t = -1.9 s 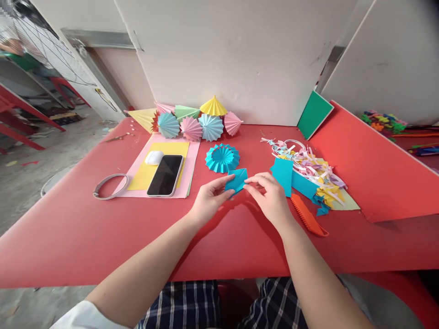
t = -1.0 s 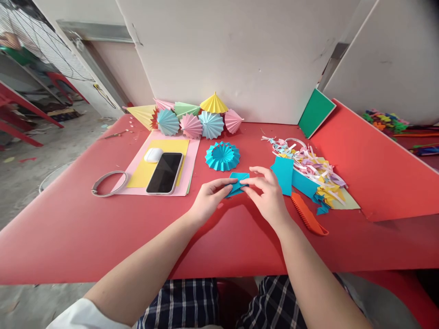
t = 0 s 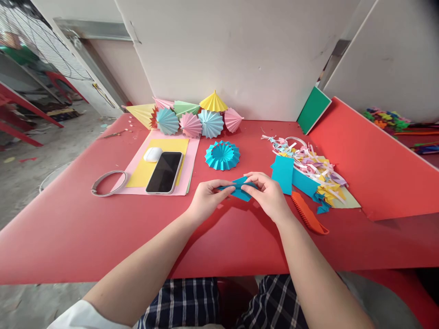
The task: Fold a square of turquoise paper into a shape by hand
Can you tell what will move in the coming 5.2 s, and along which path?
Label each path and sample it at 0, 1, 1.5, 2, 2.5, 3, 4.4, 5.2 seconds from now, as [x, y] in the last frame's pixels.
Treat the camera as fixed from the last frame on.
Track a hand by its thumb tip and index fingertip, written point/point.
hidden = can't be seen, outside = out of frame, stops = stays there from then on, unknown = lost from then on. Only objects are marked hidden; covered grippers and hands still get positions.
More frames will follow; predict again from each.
left hand: [235, 188]/[235, 187] [235, 190]/[235, 189] [235, 190]/[235, 189] [236, 190]/[235, 190] [232, 189]/[234, 187] [226, 189]/[235, 178] [235, 190]/[236, 184] [234, 187]/[235, 180]
right hand: [243, 186]/[245, 185] [246, 189]/[240, 187] [251, 190]/[238, 184] [243, 189]/[239, 187] [243, 187]/[241, 187] [245, 186]/[243, 185] [243, 188]/[241, 187] [254, 180]/[246, 179]

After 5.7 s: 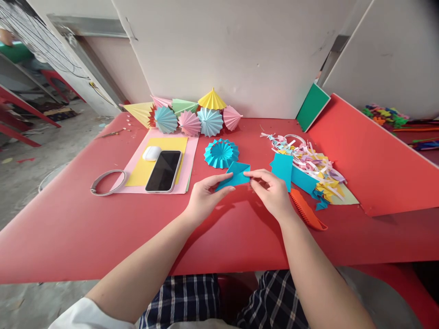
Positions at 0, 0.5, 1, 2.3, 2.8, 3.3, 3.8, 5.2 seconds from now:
folded turquoise paper: [236, 175] [237, 176] [238, 180] [238, 182] [237, 179] [237, 180] [239, 181] [247, 177]
left hand: [235, 188]/[233, 175] [234, 188]/[233, 176] [232, 184]/[233, 176] [233, 183]/[235, 180] [232, 184]/[233, 178] [233, 183]/[229, 168] [233, 185]/[230, 171] [227, 183]/[222, 162]
right hand: [251, 180]/[243, 174] [249, 181]/[246, 179] [247, 183]/[247, 181] [247, 183]/[243, 183] [243, 184]/[243, 184] [240, 183]/[250, 157] [242, 182]/[248, 159] [250, 175]/[260, 154]

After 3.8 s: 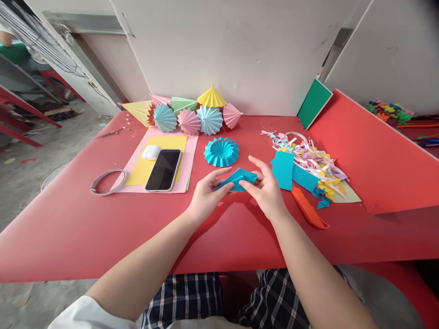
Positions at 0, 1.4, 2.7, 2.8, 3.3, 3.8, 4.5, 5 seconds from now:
folded turquoise paper: [239, 180] [247, 175] [243, 179] stops
left hand: [233, 184]/[230, 169] [227, 182]/[221, 161] [236, 184]/[236, 188] [236, 184]/[235, 188] [237, 184]/[236, 189] [236, 186]/[235, 189] [237, 187]/[237, 189] [233, 188]/[230, 184]
right hand: [242, 180]/[248, 157] [250, 174]/[260, 152] [245, 177]/[257, 152] [244, 178]/[255, 153] [246, 176]/[254, 153] [239, 184]/[242, 170] [242, 182]/[244, 162] [242, 182]/[246, 172]

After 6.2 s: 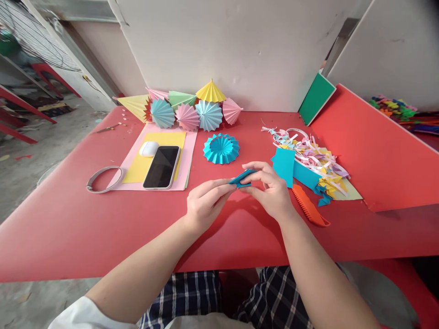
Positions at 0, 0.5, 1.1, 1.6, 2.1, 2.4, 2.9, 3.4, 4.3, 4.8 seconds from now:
left hand: [230, 192]/[237, 189] [233, 187]/[235, 189] [234, 187]/[235, 187] [235, 186]/[235, 187] [233, 182]/[231, 182] [231, 179]/[229, 179] [235, 184]/[233, 179] [232, 181]/[234, 177] [231, 181]/[233, 178] [227, 179]/[231, 175]
right hand: [242, 186]/[242, 184] [243, 184]/[243, 186] [244, 183]/[242, 184] [244, 183]/[242, 183] [248, 177]/[247, 173] [241, 184]/[246, 155] [245, 178]/[244, 177] [246, 180]/[245, 175] [248, 181]/[242, 176] [251, 180]/[244, 177]

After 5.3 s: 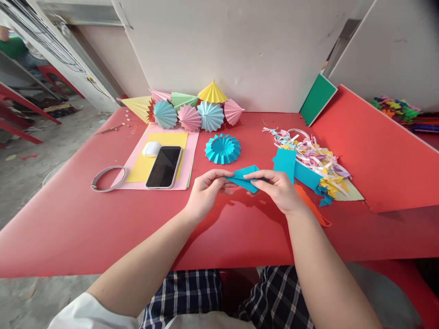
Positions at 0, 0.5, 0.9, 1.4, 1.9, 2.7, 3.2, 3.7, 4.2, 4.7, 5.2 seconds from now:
left hand: [226, 177]/[231, 176] [232, 178]/[230, 169] [224, 174]/[229, 165] [242, 188]/[241, 182] [238, 182]/[237, 192] [241, 185]/[236, 174] [242, 187]/[233, 167] [241, 188]/[234, 175] [237, 187]/[232, 175] [237, 185]/[232, 164] [237, 184]/[233, 166]
right hand: [251, 181]/[244, 177] [251, 184]/[242, 182] [248, 181]/[249, 166] [249, 178]/[268, 143] [250, 174]/[262, 144] [248, 174]/[251, 153] [242, 177]/[238, 174] [240, 183]/[236, 175] [248, 181]/[249, 157] [249, 179]/[253, 155] [251, 181]/[252, 154]

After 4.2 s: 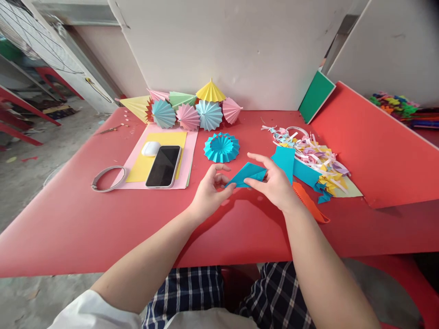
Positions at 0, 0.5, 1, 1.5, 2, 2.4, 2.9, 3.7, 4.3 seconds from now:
folded turquoise paper: [247, 175] [248, 173] [242, 177] [244, 183] [244, 185] [244, 194] [242, 214] stops
left hand: [236, 185]/[230, 173] [236, 183]/[231, 163] [235, 182]/[232, 165] [240, 189]/[236, 171] [236, 185]/[235, 177] [237, 190]/[234, 177] [235, 261]/[240, 215] [240, 270]/[245, 219] [244, 265]/[241, 220]
right hand: [246, 179]/[247, 155] [248, 176]/[251, 153] [249, 179]/[250, 152] [246, 178]/[243, 162] [243, 180]/[241, 169] [246, 183]/[243, 184] [241, 201]/[240, 202] [243, 204]/[237, 203] [244, 205]/[237, 203]

